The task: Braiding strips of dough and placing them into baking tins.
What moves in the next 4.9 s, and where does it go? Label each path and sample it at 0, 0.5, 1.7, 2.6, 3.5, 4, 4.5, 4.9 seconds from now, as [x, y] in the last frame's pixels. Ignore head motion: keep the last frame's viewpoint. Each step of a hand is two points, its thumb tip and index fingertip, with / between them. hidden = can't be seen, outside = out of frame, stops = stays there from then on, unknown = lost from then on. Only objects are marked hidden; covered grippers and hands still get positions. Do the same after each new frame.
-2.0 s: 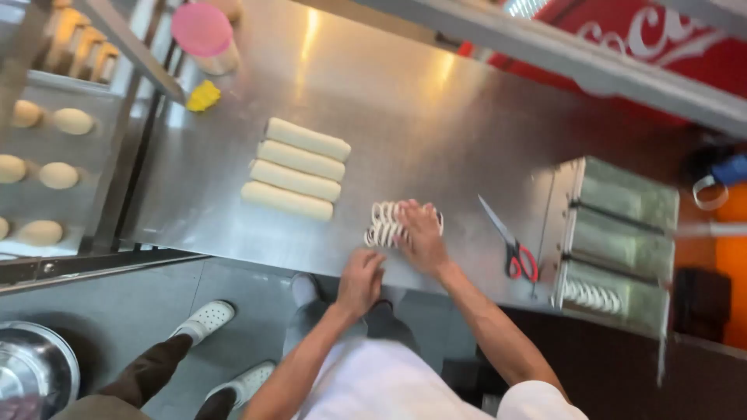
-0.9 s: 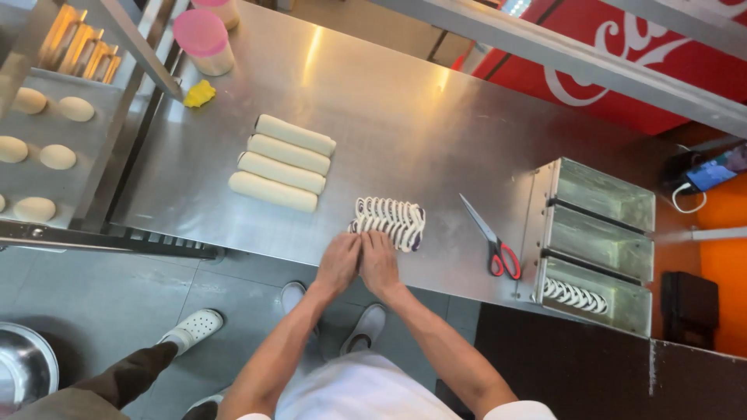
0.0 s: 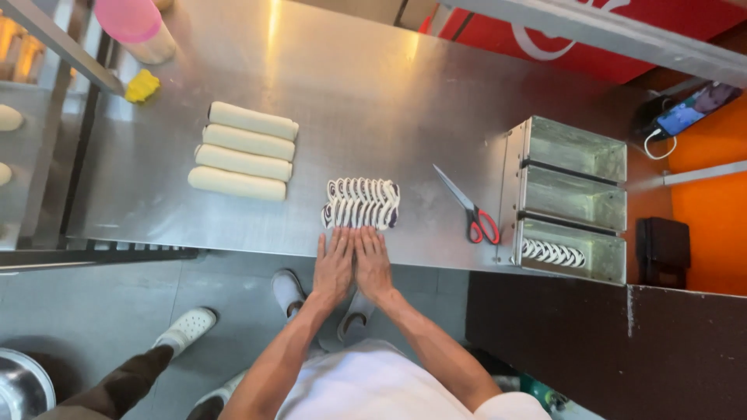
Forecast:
left hand: [349, 260]/[353, 234] [378, 251]/[383, 230] [331, 255]/[335, 231] [340, 240]/[336, 226] [230, 312]/[224, 301] [206, 317]/[201, 306] [255, 303]/[243, 291] [262, 315]/[247, 307]
right hand: [360, 255]/[356, 234] [388, 243]/[382, 229] [335, 241]/[334, 228] [374, 148]/[375, 129] [312, 149]/[314, 122] [297, 146]/[294, 121] [312, 136]/[309, 115] [339, 133]/[340, 111]

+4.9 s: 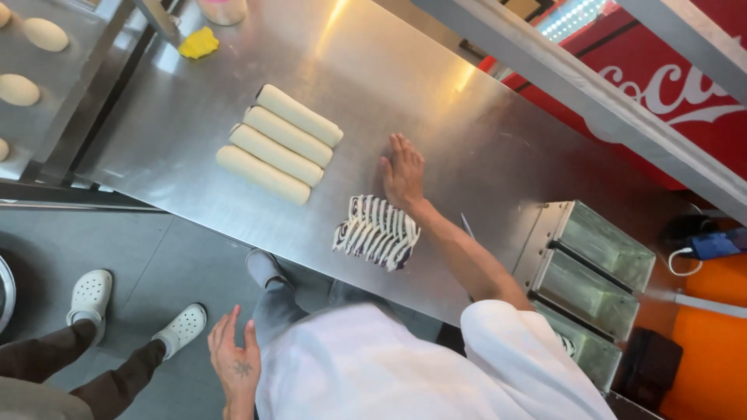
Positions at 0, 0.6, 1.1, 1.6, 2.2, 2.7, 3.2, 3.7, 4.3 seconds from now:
left hand: [251, 323]/[238, 308] [253, 288]/[243, 270] [226, 301]/[216, 283] [263, 283]/[256, 265] [378, 232]/[381, 213] [410, 230]/[413, 217] [406, 231]/[408, 215] [411, 245]/[409, 228] [374, 228]/[375, 210]
right hand: [384, 160]/[393, 137] [408, 177]/[417, 155] [398, 161]/[409, 142] [347, 165]/[360, 136] [422, 183]/[424, 175] [414, 225]/[416, 216] [408, 227]/[413, 214] [408, 238]/[413, 229] [378, 220]/[384, 206]

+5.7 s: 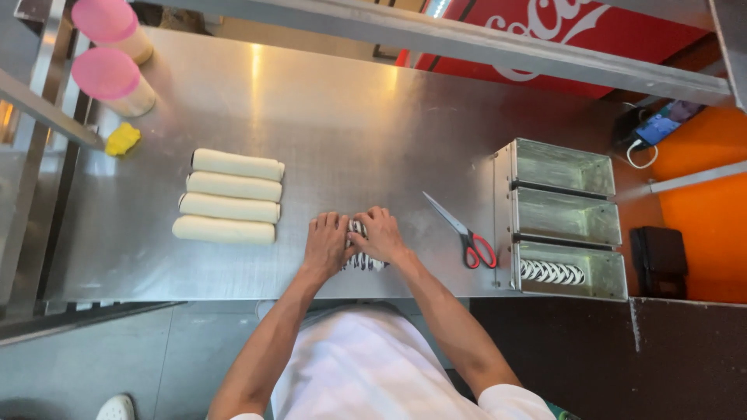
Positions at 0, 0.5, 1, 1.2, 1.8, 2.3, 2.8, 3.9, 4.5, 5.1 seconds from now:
striped braided dough with dark filling: [358, 244] [352, 243] [352, 242] [354, 241] [361, 244] [349, 259] [361, 255] [363, 253] [359, 254] [359, 246]
left hand: [357, 247]/[345, 224] [342, 238]/[327, 220] [343, 236]/[330, 207] [349, 241]/[335, 214] [358, 242]/[344, 221] [360, 251]/[337, 226] [360, 247]/[343, 225] [359, 244]/[350, 230] [359, 254]/[348, 237] [358, 271]/[354, 226]
right hand: [352, 234]/[357, 218] [345, 229]/[344, 208] [371, 225]/[380, 210] [363, 226]/[370, 209] [358, 229]/[360, 217] [185, 219]/[181, 123] [352, 202]/[352, 182] [357, 236]/[363, 225] [354, 238]/[359, 236] [362, 267]/[366, 225]

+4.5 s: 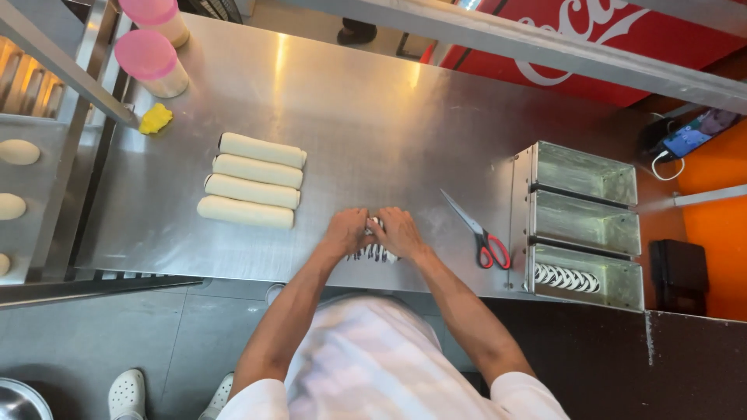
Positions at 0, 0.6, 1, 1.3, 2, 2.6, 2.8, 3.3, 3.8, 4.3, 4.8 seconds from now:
striped braided dough with dark filling: [373, 238] [374, 230] [380, 197] [382, 177] [381, 194] [368, 246] [364, 242] [371, 245] [371, 247] [371, 247] [382, 209]
left hand: [374, 238]/[364, 221] [372, 255]/[370, 210] [377, 214]/[376, 174] [379, 194]/[376, 152] [366, 211]/[371, 175] [346, 264]/[338, 221] [327, 253]/[314, 233] [327, 252]/[312, 231] [338, 258]/[337, 237] [353, 261]/[359, 238] [339, 253]/[341, 237]
right hand: [370, 221]/[375, 221] [376, 251]/[382, 210] [383, 214]/[386, 178] [384, 193]/[389, 160] [396, 213]/[394, 178] [388, 259]/[402, 223] [408, 250]/[417, 239] [419, 256]/[426, 238] [398, 275]/[410, 240] [384, 261]/[376, 235] [409, 263]/[411, 243]

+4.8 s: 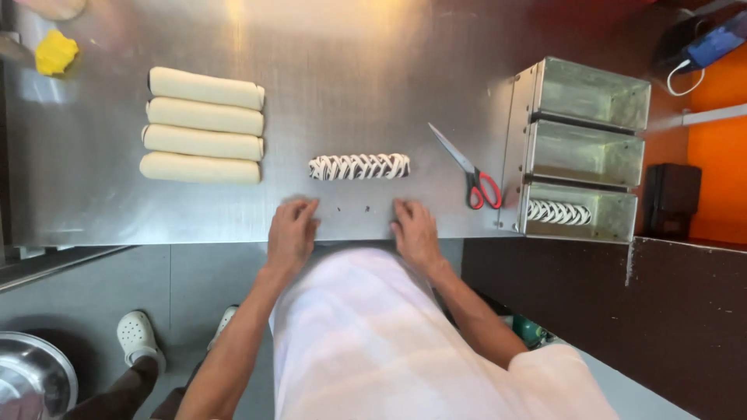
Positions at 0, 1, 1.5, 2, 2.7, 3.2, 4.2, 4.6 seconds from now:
striped braided dough with dark filling: [360, 167] [360, 167] [372, 176] [360, 211] [370, 206] [367, 162] [358, 204] [374, 214]
left hand: [316, 223]/[316, 205] [354, 206]/[357, 204] [340, 198]/[339, 164] [335, 236]/[328, 191] [329, 222]/[319, 202] [367, 148]/[357, 108] [311, 219]/[301, 186] [347, 231]/[349, 203]
right hand: [394, 225]/[395, 203] [375, 204]/[373, 198] [403, 193]/[407, 172] [377, 235]/[387, 190] [423, 219]/[426, 191] [367, 151]/[376, 111] [394, 229]/[413, 192] [398, 225]/[388, 200]

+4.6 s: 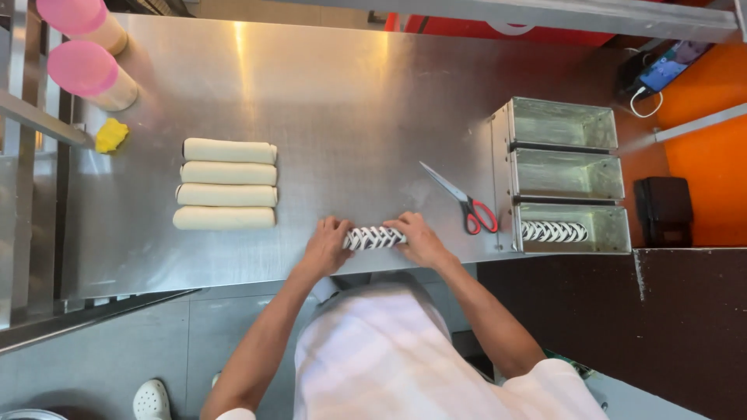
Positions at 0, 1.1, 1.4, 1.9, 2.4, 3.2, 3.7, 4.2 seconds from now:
striped braided dough with dark filling: [373, 238] [526, 189] [594, 170] [573, 172] [564, 175] [569, 172] [560, 177] [574, 178]
left hand: [350, 256]/[351, 230] [497, 206]/[505, 179] [571, 182]/[574, 163] [544, 172]/[549, 159] [527, 178]/[531, 171] [540, 172]/[545, 160] [525, 181]/[527, 177] [574, 175]/[575, 176]
right hand: [397, 247]/[385, 224] [544, 198]/[542, 178] [609, 184]/[604, 166] [601, 185]/[591, 169] [594, 183]/[591, 176] [594, 185]/[588, 171] [581, 181]/[572, 169] [593, 186]/[587, 175]

